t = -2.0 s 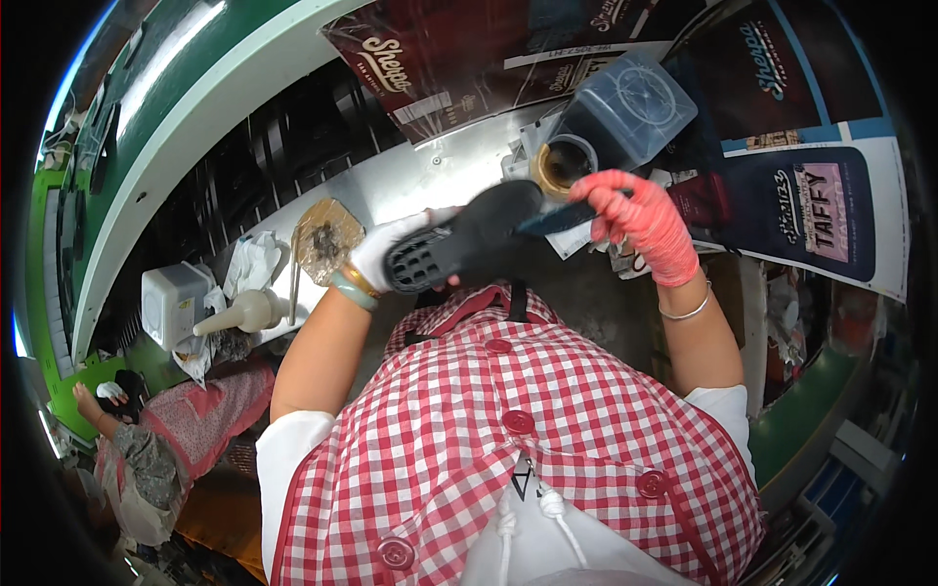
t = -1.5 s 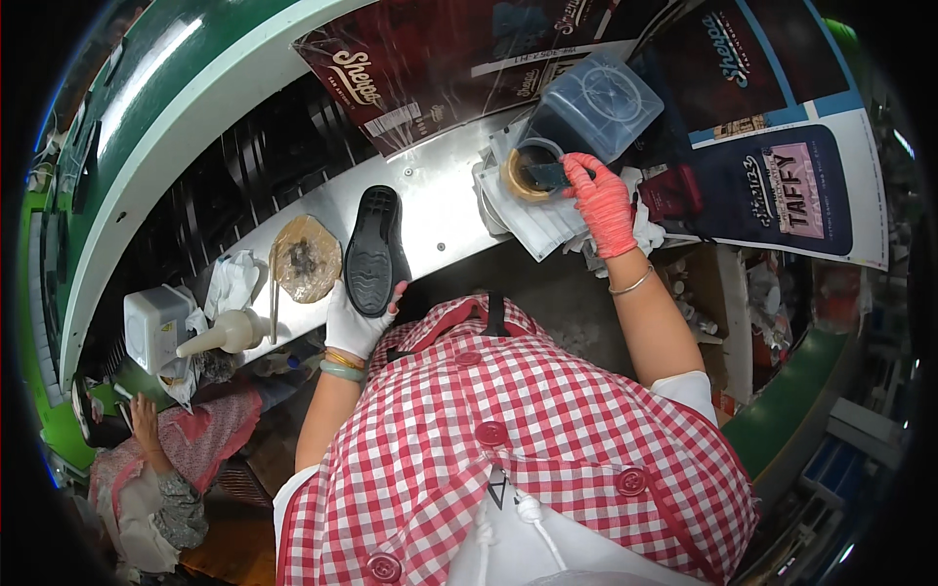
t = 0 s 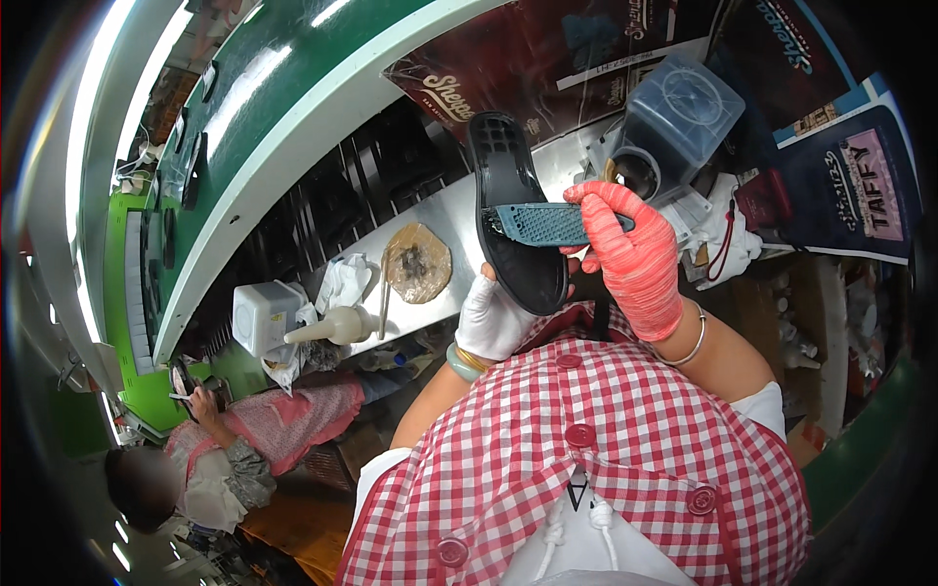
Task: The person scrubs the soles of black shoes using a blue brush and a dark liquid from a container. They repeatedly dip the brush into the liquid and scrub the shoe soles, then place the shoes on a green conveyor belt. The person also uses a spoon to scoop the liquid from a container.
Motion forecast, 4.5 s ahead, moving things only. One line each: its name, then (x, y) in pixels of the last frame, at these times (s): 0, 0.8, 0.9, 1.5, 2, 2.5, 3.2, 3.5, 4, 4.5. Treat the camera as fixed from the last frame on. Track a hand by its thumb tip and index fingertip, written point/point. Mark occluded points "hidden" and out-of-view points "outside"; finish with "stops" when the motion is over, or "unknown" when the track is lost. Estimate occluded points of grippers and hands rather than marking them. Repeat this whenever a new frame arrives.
blue brush: (550, 224) (571, 164) (567, 194) (556, 249) (544, 279) (520, 281) (510, 282) (530, 278) (577, 271) (509, 262)
black shoe sole: (514, 212) (526, 226) (525, 227) (524, 215) (535, 224) (546, 259) (547, 291) (545, 292) (537, 292) (553, 277)
left hand: (481, 264)/(537, 228) (497, 286)/(553, 248) (493, 282)/(548, 246) (475, 249)/(533, 231) (466, 247)/(531, 236) (480, 244)/(534, 250) (491, 250)/(530, 264) (487, 243)/(529, 267) (491, 239)/(531, 267) (503, 228)/(553, 255)
right hand: (588, 203)/(571, 196) (610, 133)/(590, 137) (603, 161)/(584, 166) (587, 214)/(572, 222) (569, 249)/(555, 252) (522, 244)/(517, 255) (512, 249)/(511, 260) (533, 245)/(532, 256) (588, 239)/(583, 247) (556, 290)/(538, 266)

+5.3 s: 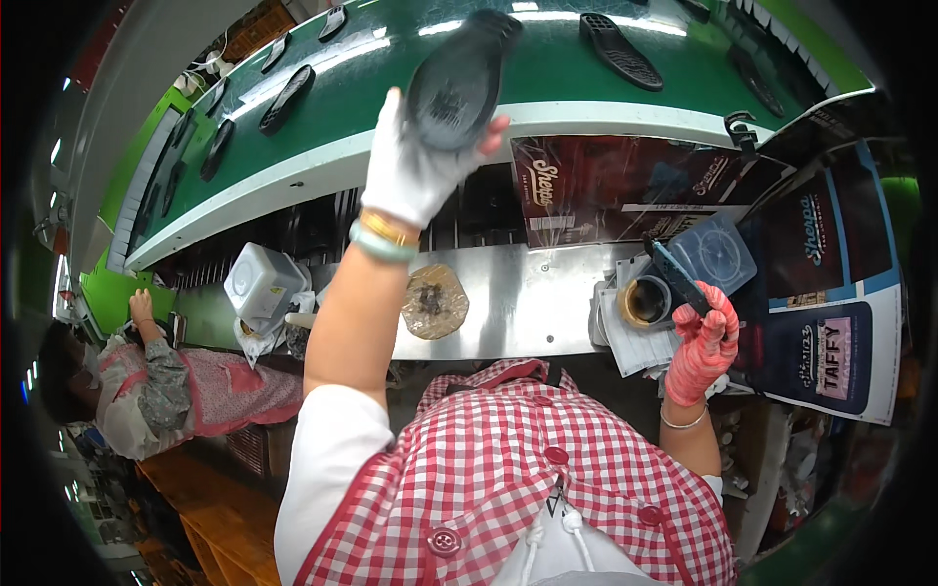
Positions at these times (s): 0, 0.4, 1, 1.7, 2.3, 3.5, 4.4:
blue brush: (679, 278) (659, 288) (659, 306) (666, 314) (660, 314) (582, 330) (571, 353)
black shoe sole: (460, 82) (494, 55) (494, 55) (494, 55) (494, 55) hidden hidden
black shoe sole: (287, 97) (300, 86) (278, 103) (524, 307) (540, 322) (552, 310) (562, 301)
left hand: (387, 91)/(458, 94) (311, 92)/(295, 91) (265, 108)/(273, 118) (499, 355)/(513, 315) (509, 326)/(535, 319) (492, 303)/(549, 305) (500, 289)/(562, 292)
right hand: (719, 319)/(711, 292) (687, 320)/(688, 305) (684, 323)/(685, 312) (684, 310)/(682, 308) (677, 308)/(674, 308) (613, 316)/(601, 312) (596, 341)/(585, 336)

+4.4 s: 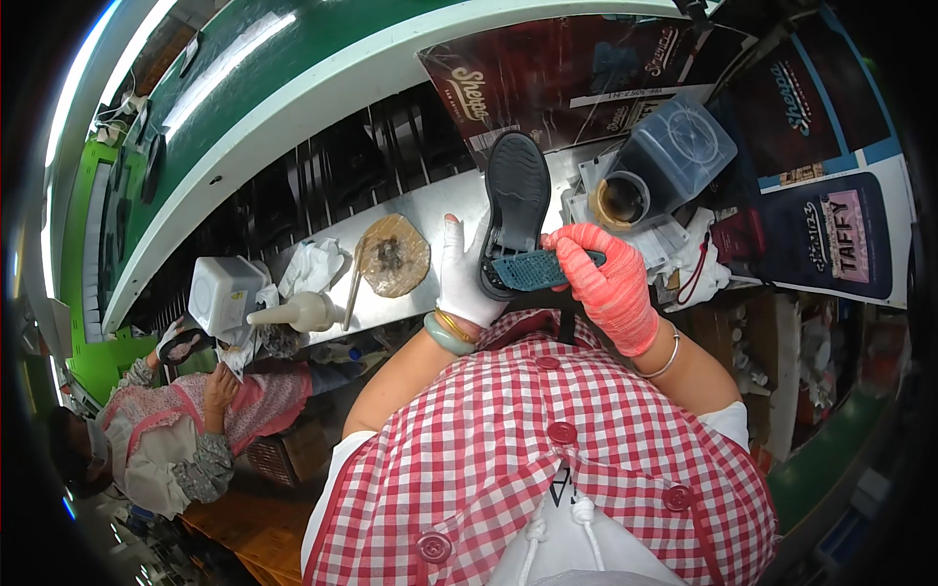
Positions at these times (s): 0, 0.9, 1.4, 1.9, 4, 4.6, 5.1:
blue brush: (536, 270) (536, 271) (528, 273) (538, 284) (562, 239) (580, 200) (582, 212)
black shoe sole: (514, 212) (545, 279) (548, 289) (550, 300) (528, 214) (536, 225) (534, 229)
left hand: (443, 216)/(515, 204) (497, 212)/(561, 254) (516, 220)/(559, 269) (514, 221)/(553, 281) (483, 240)/(539, 234) (492, 263)/(540, 246) (487, 263)/(540, 253)
right hand: (563, 248)/(549, 245) (541, 236)/(536, 245) (531, 242)/(527, 252) (555, 250)/(548, 262) (598, 219)/(579, 220) (617, 186)/(601, 185) (617, 190)/(599, 195)

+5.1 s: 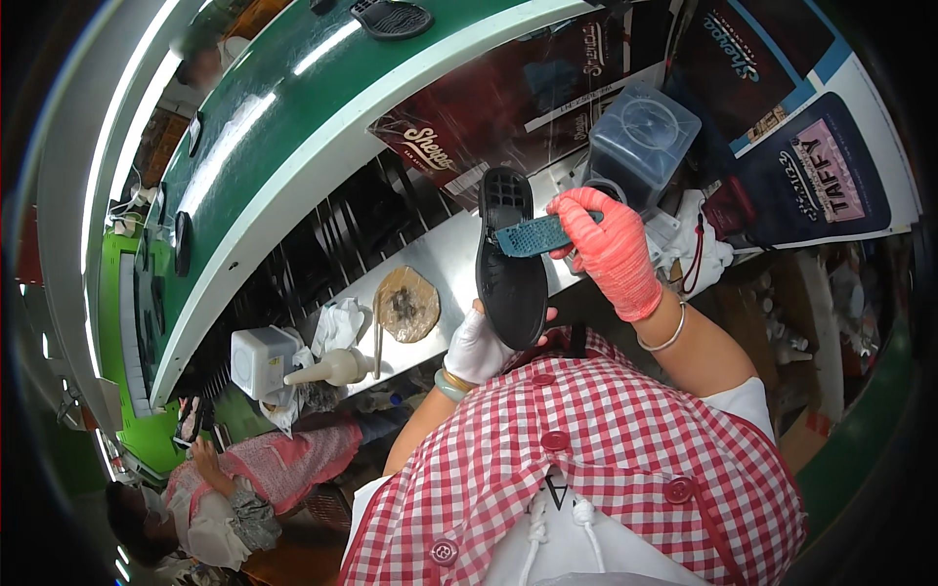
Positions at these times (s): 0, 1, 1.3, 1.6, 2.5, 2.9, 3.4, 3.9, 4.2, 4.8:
blue brush: (538, 236) (526, 298) (510, 299) (475, 304) (471, 296) (491, 293) (449, 287) (477, 281) (543, 210) (566, 188)
black shoe sole: (510, 258) (528, 257) (532, 280) (510, 305) (484, 304) (482, 301) (494, 305) (486, 291) (463, 288) (389, 283)
left hand: (470, 299)/(524, 278) (463, 272)/(520, 268) (467, 271)/(519, 276) (461, 280)/(499, 288) (450, 277)/(470, 301) (450, 273)/(462, 302) (458, 272)/(476, 302) (426, 273)/(465, 288) (407, 307)/(445, 295) (343, 350)/(370, 312)
right hand: (564, 206)/(552, 215) (543, 266)/(534, 272) (518, 269)/(515, 278) (473, 278)/(478, 285) (468, 279)/(472, 283) (491, 276)/(492, 279) (478, 289)/(468, 277) (520, 286)/(509, 266) (597, 181)/(576, 178) (608, 174)/(591, 166)

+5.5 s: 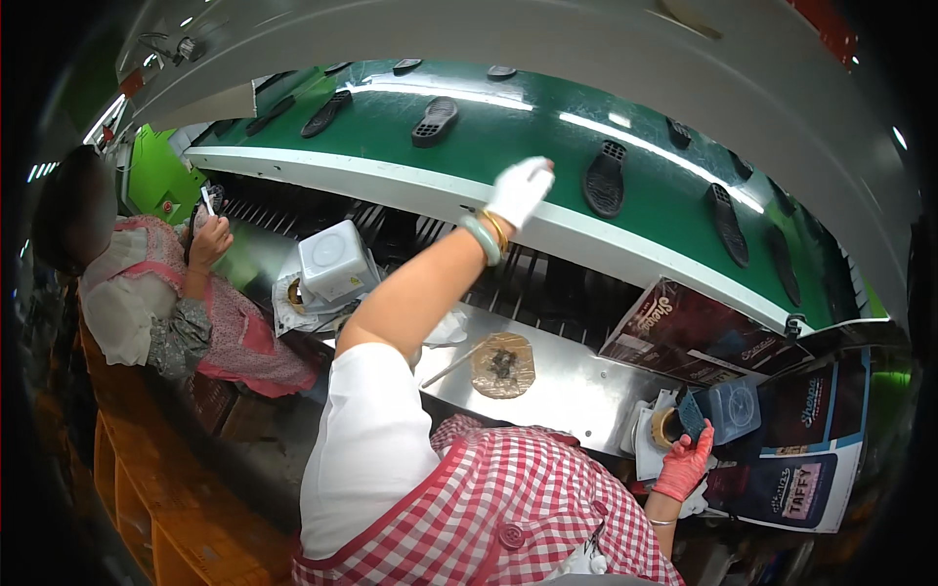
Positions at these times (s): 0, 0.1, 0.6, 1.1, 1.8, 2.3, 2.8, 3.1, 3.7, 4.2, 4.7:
blue brush: (690, 418) (686, 416) (677, 427) (682, 416) (689, 435) (679, 433) (676, 434) (665, 433) (630, 420) (613, 433) (615, 436)
black shoe sole: (435, 120) (435, 120) (440, 116) (522, 239) (604, 406) (617, 400) (598, 406) (590, 405) (607, 400) (602, 389) (607, 406)
left hand: (548, 175)/(551, 168) (489, 134)/(480, 129) (452, 131)/(433, 132) (524, 290)/(529, 247) (578, 404)/(594, 399) (597, 402)/(608, 389) (578, 408)/(589, 394) (565, 390)/(583, 397) (566, 381)/(599, 397) (559, 373)/(596, 378) (569, 378)/(601, 396)
right hand: (712, 432)/(709, 421) (707, 431)/(703, 422) (697, 443)/(694, 434) (705, 429)/(700, 418) (713, 441)/(706, 435) (691, 434)/(688, 434) (689, 436)/(686, 434) (693, 433)/(684, 430) (656, 413)/(643, 410) (636, 428)/(626, 422) (639, 424)/(626, 424)

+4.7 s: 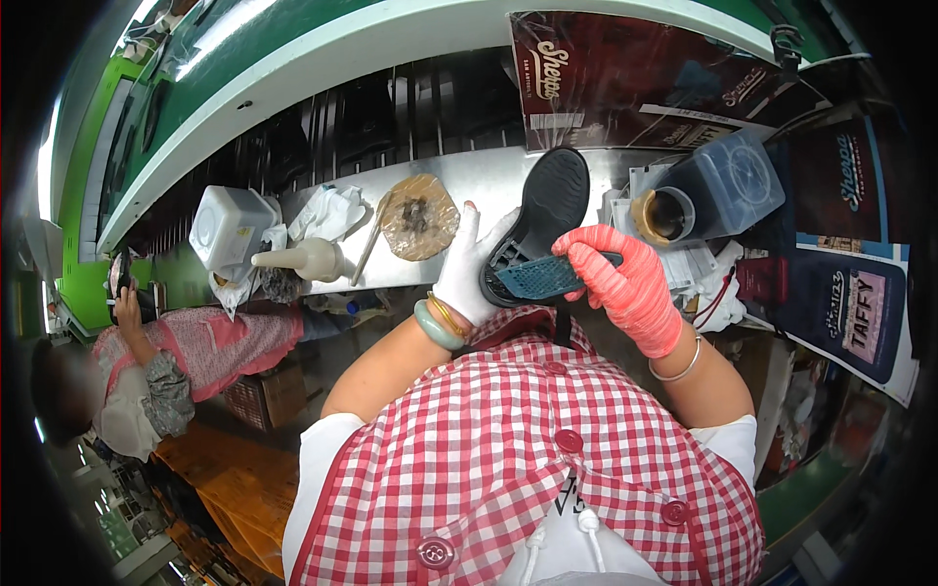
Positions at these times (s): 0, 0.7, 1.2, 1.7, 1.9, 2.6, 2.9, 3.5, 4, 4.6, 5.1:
blue brush: (545, 277) (530, 283) (541, 294) (602, 286) (678, 231) (673, 231) (623, 246) (573, 245) (616, 199) (593, 245) (569, 296)
black shoe sole: (539, 226) (545, 292) (553, 303) (544, 277) (496, 188) (525, 235) (529, 223) (535, 220) (550, 226) (549, 219) (551, 227)
left hand: (471, 207)/(534, 211) (517, 212)/(567, 258) (520, 217)/(567, 280) (523, 235)/(549, 263) (469, 221)/(490, 182) (482, 241)/(521, 247) (483, 238)/(531, 239) (488, 260)/(543, 240) (501, 285)/(549, 255) (499, 264)/(552, 242) (482, 241)/(541, 239)
right hand: (576, 249)/(561, 251) (536, 247)/(532, 258) (561, 261)/(552, 268) (641, 261)/(627, 263) (716, 226)/(705, 222) (697, 223)/(690, 220) (671, 235)/(653, 230) (617, 239)/(599, 227) (666, 196)/(645, 185) (642, 233)/(617, 227) (610, 280)/(592, 275)

